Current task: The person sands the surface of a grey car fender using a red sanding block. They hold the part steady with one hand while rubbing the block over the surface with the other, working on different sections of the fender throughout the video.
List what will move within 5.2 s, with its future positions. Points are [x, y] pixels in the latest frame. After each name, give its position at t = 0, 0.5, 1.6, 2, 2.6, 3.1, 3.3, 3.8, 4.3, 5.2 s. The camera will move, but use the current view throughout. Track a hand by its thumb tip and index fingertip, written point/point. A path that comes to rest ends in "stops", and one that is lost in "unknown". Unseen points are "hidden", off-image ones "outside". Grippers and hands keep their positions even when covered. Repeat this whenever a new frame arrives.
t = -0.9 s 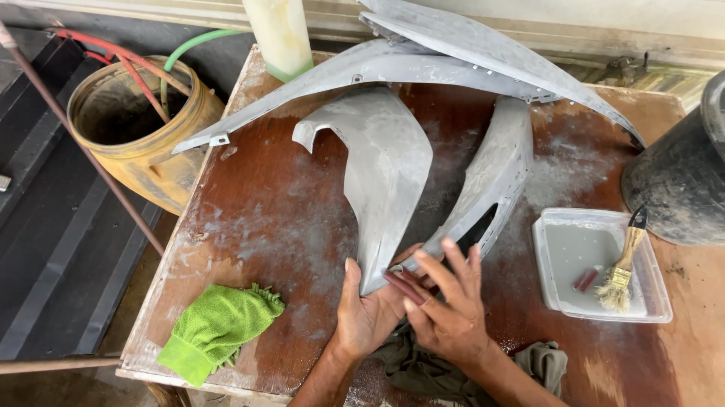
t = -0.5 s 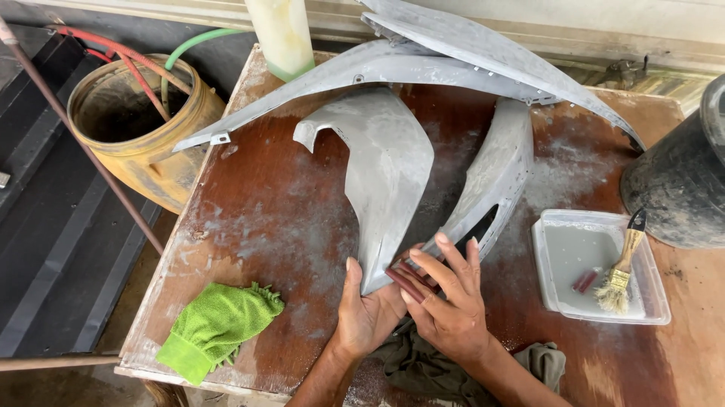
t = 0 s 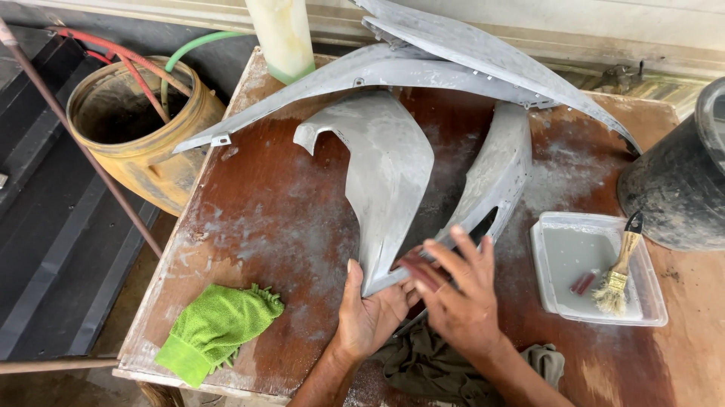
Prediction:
red sanding block: [419, 269] [450, 248] [473, 239] [512, 237] [555, 246] [585, 252] [595, 255] [582, 233] [483, 217] [456, 250]
left hand: [348, 263]/[425, 250] [350, 263]/[423, 250] [385, 279]/[437, 255] [457, 328]/[457, 277] [582, 287]/[584, 254] [583, 285]/[571, 253] [580, 288]/[564, 270] [551, 274]/[544, 239] [411, 291]/[391, 256] [354, 271]/[389, 246]
right hand: [419, 274]/[419, 265] [450, 255]/[440, 242] [463, 255]/[462, 233] [503, 252]/[499, 240] [583, 271]/[585, 265] [603, 271]/[600, 260] [604, 272]/[603, 264] [582, 248]/[578, 244] [478, 238]/[478, 214] [454, 266]/[447, 241]

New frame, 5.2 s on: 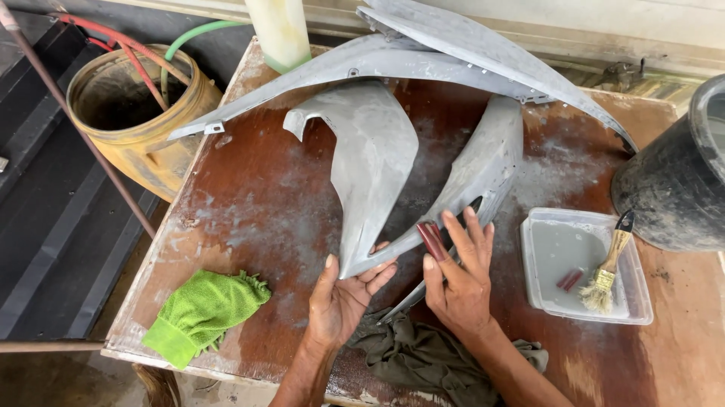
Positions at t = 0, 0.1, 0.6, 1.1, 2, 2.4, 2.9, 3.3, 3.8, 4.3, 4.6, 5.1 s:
red sanding block: [433, 241] [414, 261] [390, 275] [397, 271] [375, 280] [358, 288] [395, 265] [386, 270] [436, 236] [412, 247] [457, 208] [477, 202]
left hand: [331, 259]/[369, 236] [334, 260]/[368, 236] [332, 257]/[369, 243] [327, 259]/[367, 245] [326, 262]/[365, 251] [326, 265]/[361, 266] [323, 262]/[364, 245] [322, 261]/[362, 246] [322, 261]/[369, 247] [321, 261]/[365, 241] [320, 260]/[361, 239] [333, 272]/[315, 239]
right hand: [430, 258]/[424, 232] [413, 268]/[405, 248] [390, 281]/[382, 269] [396, 275]/[389, 263] [377, 283]/[367, 267] [363, 289]/[354, 277] [396, 267]/[388, 259] [382, 281]/[377, 269] [428, 247]/[425, 231] [407, 261]/[404, 248] [446, 228]/[448, 207] [465, 223]/[471, 199]

